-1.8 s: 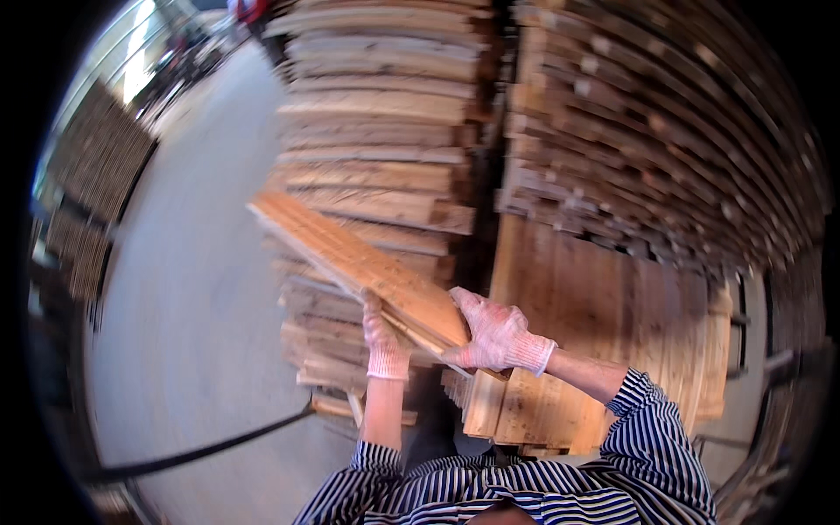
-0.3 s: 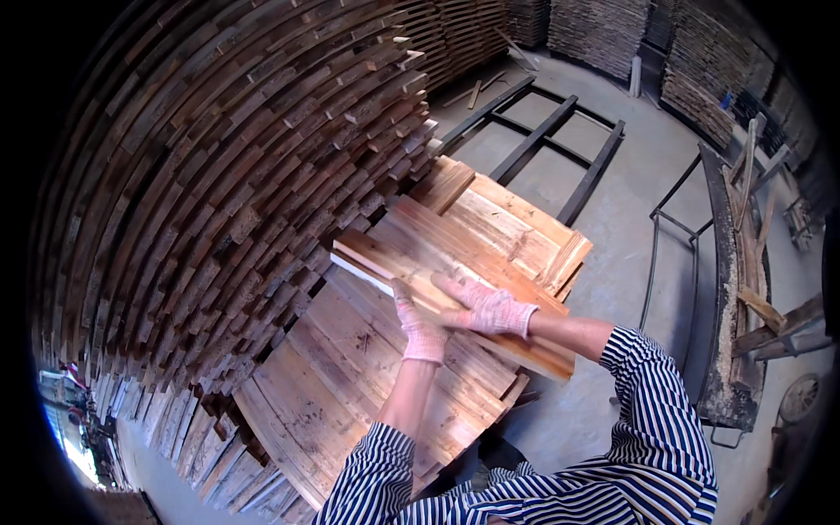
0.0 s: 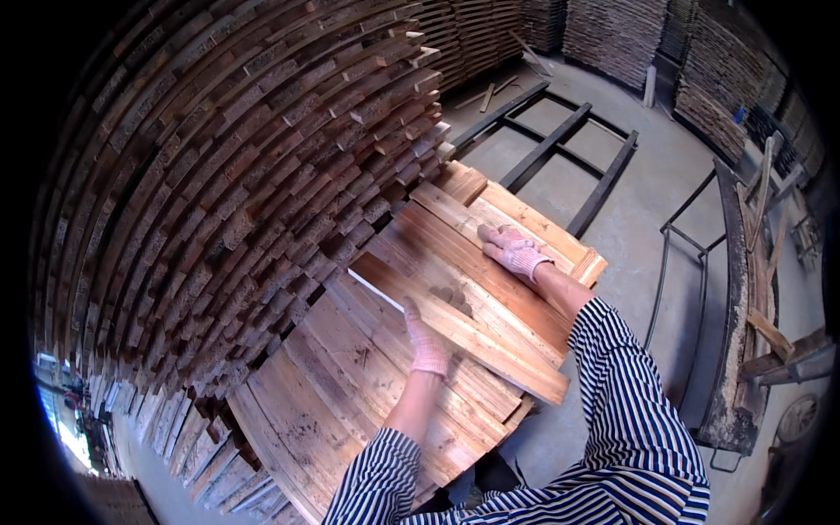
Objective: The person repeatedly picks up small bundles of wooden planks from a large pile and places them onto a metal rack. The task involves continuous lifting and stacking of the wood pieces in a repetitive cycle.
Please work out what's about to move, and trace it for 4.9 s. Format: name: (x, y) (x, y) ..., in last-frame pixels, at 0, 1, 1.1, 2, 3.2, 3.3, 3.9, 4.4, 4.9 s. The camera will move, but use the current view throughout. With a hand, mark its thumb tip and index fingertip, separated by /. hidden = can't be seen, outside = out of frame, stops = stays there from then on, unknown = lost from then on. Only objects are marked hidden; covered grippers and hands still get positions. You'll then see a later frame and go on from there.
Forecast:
bundle of wooden planks: (453, 328) (489, 254) (510, 248) hidden hidden (500, 232) (500, 232) (500, 232) hidden
bundle of wooden planks: (215, 477) (215, 477) (215, 477) (225, 467) (210, 506) (193, 493) (218, 402) (440, 363) (450, 349)
left hand: (405, 293)/(438, 284) (473, 337)/(438, 290) (406, 347)/(366, 313) (235, 470)/(264, 491) (231, 513)/(234, 499) (223, 507)/(219, 486) (258, 458)/(251, 421) (390, 367)/(401, 356) (396, 354)/(409, 347)
right hand: (488, 251)/(489, 232) (495, 227)/(491, 210) (503, 222)/(500, 205) (245, 430)/(251, 408) (231, 514)/(227, 477) (237, 507)/(219, 458) (286, 446)/(269, 381) (452, 296)/(470, 276) (520, 231)/(519, 207)

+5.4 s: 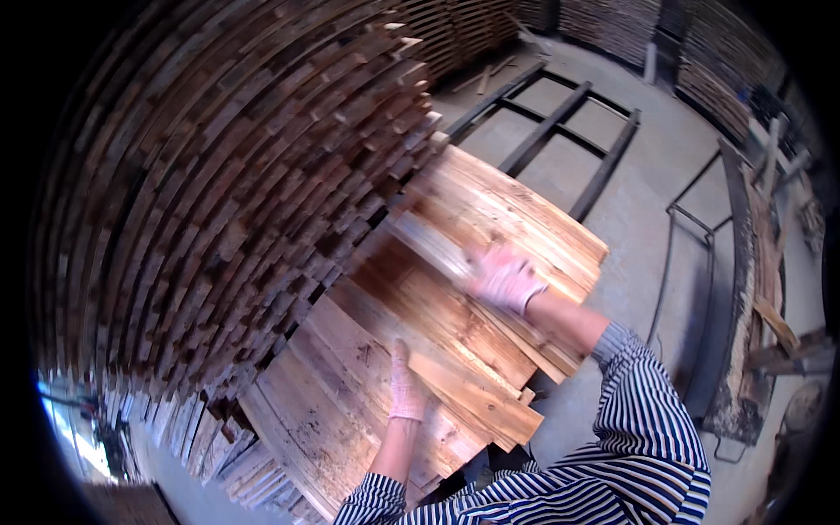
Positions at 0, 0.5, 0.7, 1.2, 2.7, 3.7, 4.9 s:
bundle of wooden planks: (440, 348) (432, 355) (431, 402) (204, 397) (504, 415) (441, 402) (348, 311)
narrow wooden plank: hidden hidden hidden hidden (211, 241) (273, 289) (273, 289)
left hand: (393, 346)/(411, 341) (392, 347)/(406, 327) (417, 380)/(424, 341) (331, 417)/(339, 363) (389, 456)/(361, 426) (381, 496)/(355, 467) (301, 403)/(276, 375)
right hand: (469, 277)/(473, 246) (422, 382)/(417, 321) (419, 473)/(416, 397) (324, 459)/(309, 382) (488, 434)/(511, 423) (541, 336)/(503, 320) (437, 239)/(397, 215)

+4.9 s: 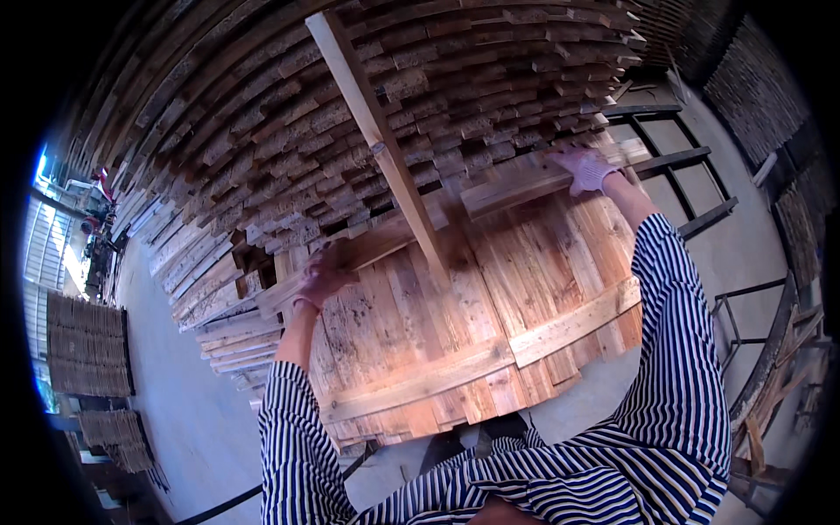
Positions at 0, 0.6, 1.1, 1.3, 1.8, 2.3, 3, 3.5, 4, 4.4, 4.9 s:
bundle of wooden planks: (459, 210) (496, 354) stops
narrow wooden plank: (381, 144) (361, 162) (573, 281) (588, 266) hidden hidden hidden hidden (577, 256) stops
bundle of wooden planks: hidden hidden (240, 343) (240, 343) (240, 343) (262, 325) (238, 356) (213, 371) (155, 267) (250, 223) (383, 314)
left hand: (355, 277)/(341, 237) (415, 235)/(412, 218) (548, 381)/(529, 309) (339, 336)/(308, 307) (255, 353)/(271, 358) (268, 343)/(295, 354) (248, 356)/(261, 347) (224, 371)/(240, 357) (254, 339)/(243, 306) (271, 308)/(257, 267) (343, 314)/(335, 315)
right hand: (574, 193)/(549, 153) (491, 206)/(492, 156) (559, 281)/(563, 235) (570, 264)/(574, 223) (252, 316)/(273, 296) (293, 292)/(318, 288) (245, 340)/(260, 343) (197, 358)/(220, 360) (191, 334)/(184, 248) (315, 304)/(313, 234) (410, 303)/(445, 250)

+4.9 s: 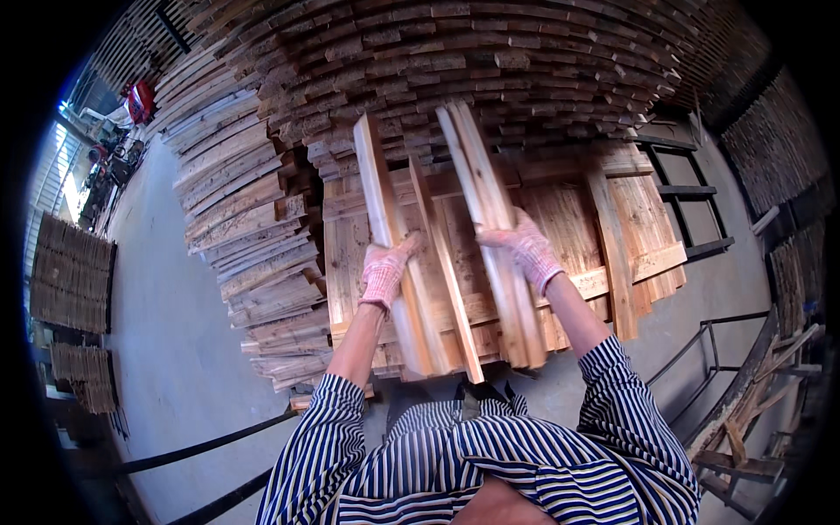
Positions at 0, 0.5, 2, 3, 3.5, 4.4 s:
narrow wooden plank: (613, 249) (613, 249) (613, 249) (613, 249) (613, 249) (507, 251)
bundle of wooden planks: (446, 249) (426, 263) (451, 256) (429, 258) (425, 259) (411, 264)
left hand: (410, 242)/(392, 247) (364, 270)/(329, 272) (351, 236)/(354, 235) (343, 243)/(349, 241) (347, 238)/(353, 237) (362, 247)/(364, 242)
right hand: (477, 242)/(507, 211) (410, 282)/(434, 245) (547, 221)/(560, 195) (451, 243)/(469, 223) (466, 238)/(479, 222) (508, 232)/(510, 210)

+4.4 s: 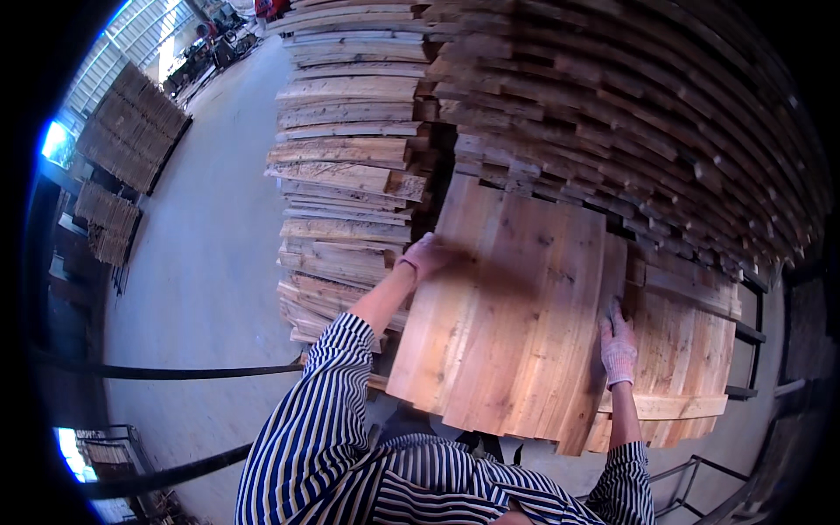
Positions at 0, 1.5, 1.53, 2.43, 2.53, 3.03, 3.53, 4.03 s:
narrow wooden plank: (601, 344) hidden hidden (621, 352) (621, 352) hidden hidden hidden
bundle of wooden planks: (505, 308) hidden hidden (525, 307) stops
bundle of wooden planks: (344, 164) (322, 216) (321, 221) (521, 194) (546, 188) (575, 371) (608, 364) (641, 376)
left hand: (461, 265)/(463, 258) (330, 214)/(349, 211) (329, 218)/(347, 214) (490, 258)/(493, 222) (505, 247)/(510, 222) (547, 290)/(560, 289) (595, 293)/(600, 296) (626, 292)/(620, 300)
right hand: (608, 324)/(619, 303) (366, 213)/(368, 217) (361, 214)/(361, 221) (492, 306)/(572, 230) (503, 310)/(582, 241) (615, 357)/(642, 335) (611, 357)/(636, 330) (617, 363)/(634, 339)

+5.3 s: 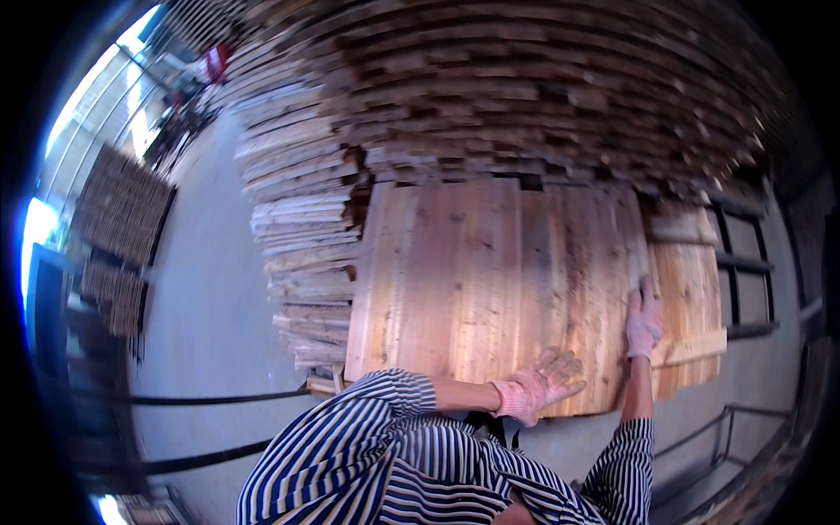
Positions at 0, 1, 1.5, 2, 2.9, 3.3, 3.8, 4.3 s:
bundle of wooden planks: (591, 295) (601, 259) stops
bundle of wooden planks: (304, 223) (302, 210) (270, 244) (266, 277) (262, 171) (484, 233) (595, 344) (632, 318)
left hand: (535, 417)/(580, 375) (314, 200)/(331, 216) (282, 257)/(305, 253) (284, 287)/(306, 287) (357, 258)/(324, 200) (447, 210)/(468, 195) (558, 278)/(569, 281) (597, 261)/(603, 265)
right hand: (634, 293)/(645, 278) (364, 189)/(381, 200) (321, 258)/(346, 246) (296, 288)/(314, 286) (378, 252)/(389, 189) (475, 260)/(539, 208) (663, 308)/(685, 272) (679, 288)/(681, 275)

